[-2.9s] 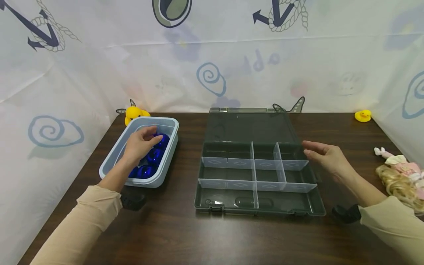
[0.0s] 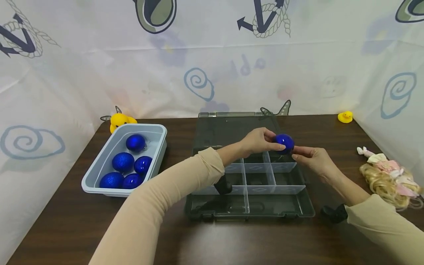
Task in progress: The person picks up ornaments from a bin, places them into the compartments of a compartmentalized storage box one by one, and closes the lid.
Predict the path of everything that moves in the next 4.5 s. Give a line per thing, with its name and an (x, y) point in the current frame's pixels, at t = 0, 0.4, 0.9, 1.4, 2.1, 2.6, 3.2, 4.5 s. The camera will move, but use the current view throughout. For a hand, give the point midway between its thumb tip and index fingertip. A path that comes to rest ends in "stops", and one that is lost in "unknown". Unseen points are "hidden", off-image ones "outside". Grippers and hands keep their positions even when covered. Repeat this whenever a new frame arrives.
shiny blue ball ornament: (284, 144) (281, 152) (279, 157) stops
matte blue ball ornament: (136, 143) (136, 143) (136, 143) (136, 143) (136, 143) (136, 144) (143, 144) (246, 143)
left hand: (273, 142) (271, 151) (260, 148) (170, 129) (131, 138) (130, 140) (136, 142) (237, 142)

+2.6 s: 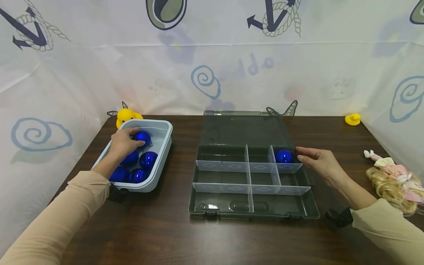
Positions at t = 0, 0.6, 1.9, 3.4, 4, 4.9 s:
matte blue ball ornament: (142, 139) (149, 140) (252, 142) (260, 157) stops
shiny blue ball ornament: (148, 160) (148, 160) (148, 160) (148, 160) (154, 157) (204, 134)
left hand: (136, 135) (142, 137) (243, 141) (151, 141) (151, 153) (195, 131)

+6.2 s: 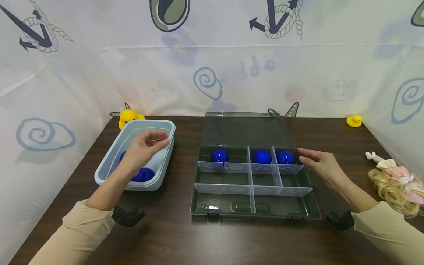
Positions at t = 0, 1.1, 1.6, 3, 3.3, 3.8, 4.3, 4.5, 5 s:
glittery blue ball ornament: (125, 157) (141, 157) (152, 138) (291, 164) (293, 167) (292, 178) stops
left hand: (163, 139) (136, 152) (146, 133) (285, 162) (287, 166) (287, 169) (262, 162) (231, 154) (155, 151)

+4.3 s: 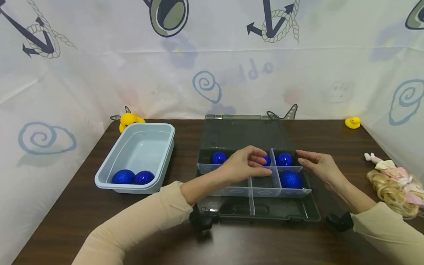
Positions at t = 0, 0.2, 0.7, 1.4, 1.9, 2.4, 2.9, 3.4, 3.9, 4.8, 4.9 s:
shiny blue ball ornament: (144, 178) (144, 178) (144, 178) (144, 178) (143, 181) (145, 178) (142, 158) (205, 143) (266, 160) (264, 175) (263, 176)
left hand: (260, 163) (229, 157) (155, 154) (145, 169) (146, 174) (146, 171) (139, 149) (200, 133) (262, 150) (265, 169) (264, 170)

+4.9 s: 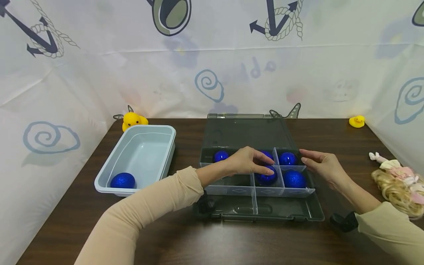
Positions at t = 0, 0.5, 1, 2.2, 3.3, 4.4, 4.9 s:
glittery blue ball ornament: (123, 181) (123, 181) (123, 181) (128, 182) (160, 154) (227, 172) (235, 178)
left hand: (267, 169) (239, 160) (153, 160) (134, 176) (158, 145) (223, 165) (219, 165)

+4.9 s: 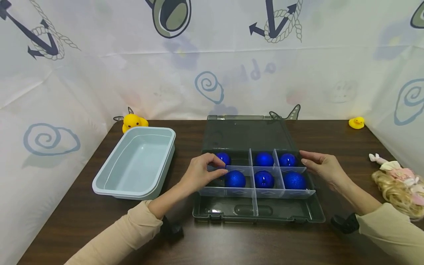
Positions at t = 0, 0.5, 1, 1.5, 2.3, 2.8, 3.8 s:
gray compartment storage box with hinged lid: (254, 169) (254, 169) (254, 169) (254, 169) (256, 158) (257, 152) (260, 154)
left hand: (219, 166) (200, 123) (200, 124) (201, 129) (200, 115) (201, 109) (196, 125)
right hand: (296, 156) (294, 146) (291, 132) (286, 133) (293, 123) (298, 119) (307, 132)

